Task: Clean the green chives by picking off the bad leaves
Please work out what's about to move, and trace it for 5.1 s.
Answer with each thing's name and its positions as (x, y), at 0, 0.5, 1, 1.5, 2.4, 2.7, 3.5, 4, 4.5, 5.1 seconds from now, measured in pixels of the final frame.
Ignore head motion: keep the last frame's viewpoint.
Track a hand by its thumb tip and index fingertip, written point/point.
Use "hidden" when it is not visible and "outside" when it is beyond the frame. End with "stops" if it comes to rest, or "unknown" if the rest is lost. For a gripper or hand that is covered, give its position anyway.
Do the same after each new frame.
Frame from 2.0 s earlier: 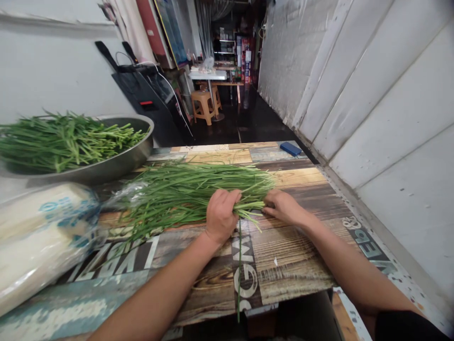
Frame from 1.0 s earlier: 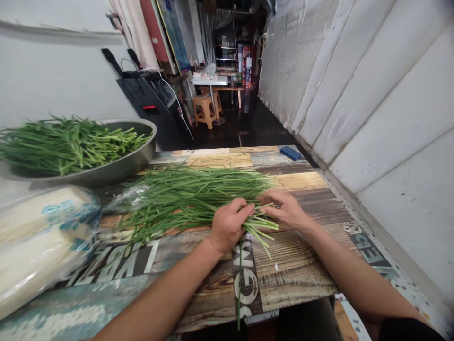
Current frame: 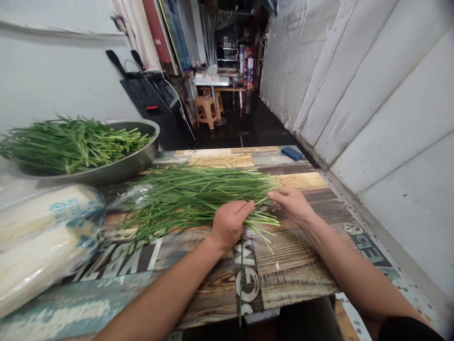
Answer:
right hand: (267, 194)/(272, 200) (264, 198)/(266, 201) (265, 211)/(267, 213) (275, 188)/(279, 194) (275, 190)/(274, 196) (266, 201)/(264, 205) (269, 206)/(270, 209) (274, 191)/(275, 194) (263, 204)/(270, 215) (275, 203)/(264, 200)

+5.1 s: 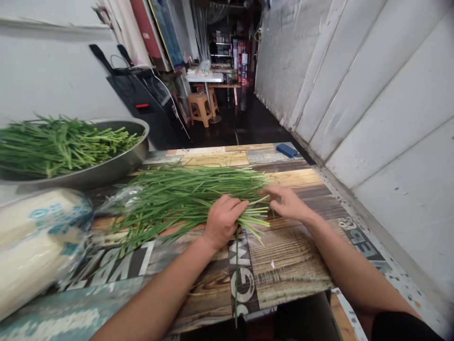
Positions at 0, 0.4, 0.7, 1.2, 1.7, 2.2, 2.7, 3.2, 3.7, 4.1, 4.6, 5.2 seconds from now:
left hand: (238, 211)/(249, 203) (244, 212)/(251, 205) (242, 212)/(249, 204) (234, 207)/(243, 194) (231, 203)/(236, 193) (242, 210)/(250, 202) (244, 214)/(250, 209) (239, 207)/(245, 207) (234, 206)/(239, 197) (234, 203)/(238, 196) (244, 211)/(250, 207) (234, 205)/(240, 200)
right hand: (270, 201)/(258, 199) (260, 199)/(260, 203) (280, 173)/(281, 188) (265, 195)/(270, 203) (266, 196)/(272, 201) (264, 195)/(267, 200) (259, 206)/(266, 215) (279, 176)/(288, 194) (266, 189)/(268, 201) (260, 208)/(264, 210) (261, 205)/(262, 209) (277, 184)/(279, 195)

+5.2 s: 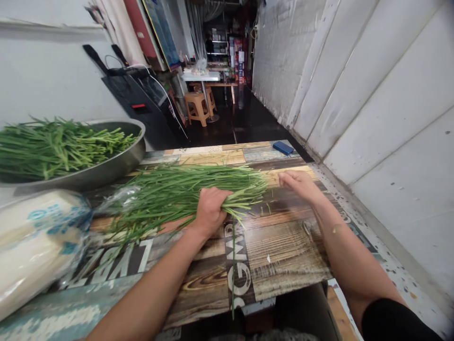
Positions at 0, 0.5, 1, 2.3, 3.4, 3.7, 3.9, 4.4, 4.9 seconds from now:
small bunch of green chives: (193, 202) (193, 203) (200, 205) (197, 205) (194, 202) (194, 205) (189, 205) (116, 179) (199, 206)
left hand: (231, 203)/(236, 198) (226, 197)/(229, 190) (237, 210)/(246, 206) (231, 208)/(242, 201) (224, 193)/(226, 195) (227, 198)/(228, 196) (228, 197)/(232, 188) (214, 170)/(210, 160) (242, 218)/(243, 219)
right hand: (272, 182)/(275, 193) (249, 207)/(252, 207) (249, 205)/(248, 206) (268, 177)/(273, 193) (249, 203)/(246, 191) (241, 207)/(237, 203) (247, 198)/(250, 202) (255, 185)/(254, 188) (260, 192)/(259, 193)

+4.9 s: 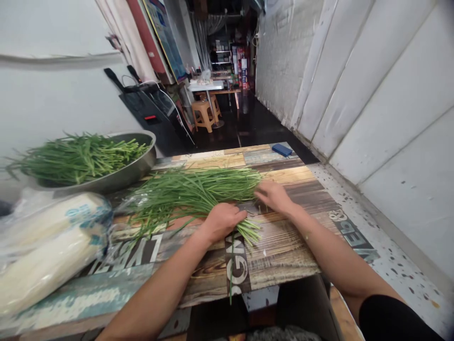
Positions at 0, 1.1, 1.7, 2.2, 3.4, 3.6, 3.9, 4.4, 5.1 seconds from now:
small bunch of green chives: (202, 204) (201, 202) (201, 203) (201, 203) (200, 200) (201, 201) (201, 201) (203, 203) (188, 198)
left hand: (240, 215)/(242, 215) (238, 206)/(243, 199) (238, 206)/(243, 200) (239, 206)/(242, 201) (236, 207)/(241, 196) (236, 207)/(243, 199) (239, 207)/(243, 201) (238, 210)/(245, 201) (212, 186)/(214, 183)
right hand: (258, 191)/(258, 191) (249, 200)/(242, 189) (259, 184)/(258, 188) (248, 194)/(249, 198) (251, 196)/(250, 197) (250, 201)/(247, 200) (246, 201)/(255, 208) (251, 194)/(255, 193) (260, 191)/(260, 192)

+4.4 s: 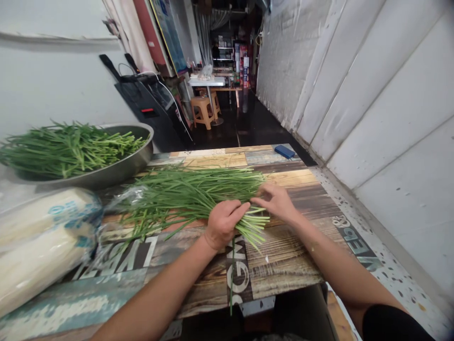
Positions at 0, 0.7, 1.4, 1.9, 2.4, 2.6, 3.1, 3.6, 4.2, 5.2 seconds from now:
small bunch of green chives: (204, 206) (189, 200) (199, 204) (203, 202) stops
left hand: (241, 214)/(248, 204) (215, 187)/(217, 184) (228, 195)/(225, 189) (242, 210)/(247, 201) (244, 214)/(246, 207) (243, 214)/(248, 207) (242, 213)/(247, 208) (239, 210)/(243, 199) (245, 212)/(250, 206) (244, 212)/(247, 206)
right hand: (255, 197)/(259, 196) (262, 193)/(262, 194) (265, 194)/(266, 194) (255, 204)/(253, 204) (258, 188)/(259, 194) (269, 178)/(280, 192) (267, 182)/(274, 195) (258, 200)/(256, 203) (263, 190)/(261, 194) (259, 192)/(260, 198)

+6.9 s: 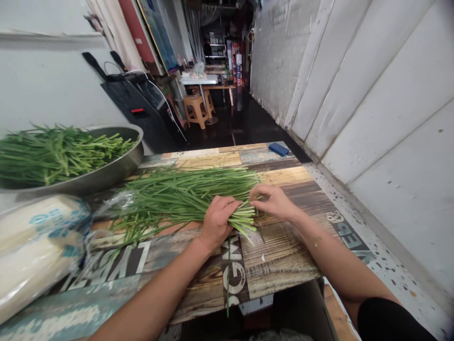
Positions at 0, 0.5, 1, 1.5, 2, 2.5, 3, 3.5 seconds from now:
left hand: (239, 212)/(243, 204) (237, 213)/(242, 212) (238, 214)/(245, 209) (231, 211)/(234, 203) (228, 210)/(231, 198) (238, 214)/(241, 209) (238, 214)/(242, 211) (236, 213)/(237, 210)
right hand: (249, 203)/(251, 203) (262, 183)/(268, 189) (246, 199)/(255, 207) (258, 193)/(259, 195) (257, 195)/(257, 195) (253, 191)/(256, 193) (244, 200)/(256, 210) (267, 174)/(273, 190)

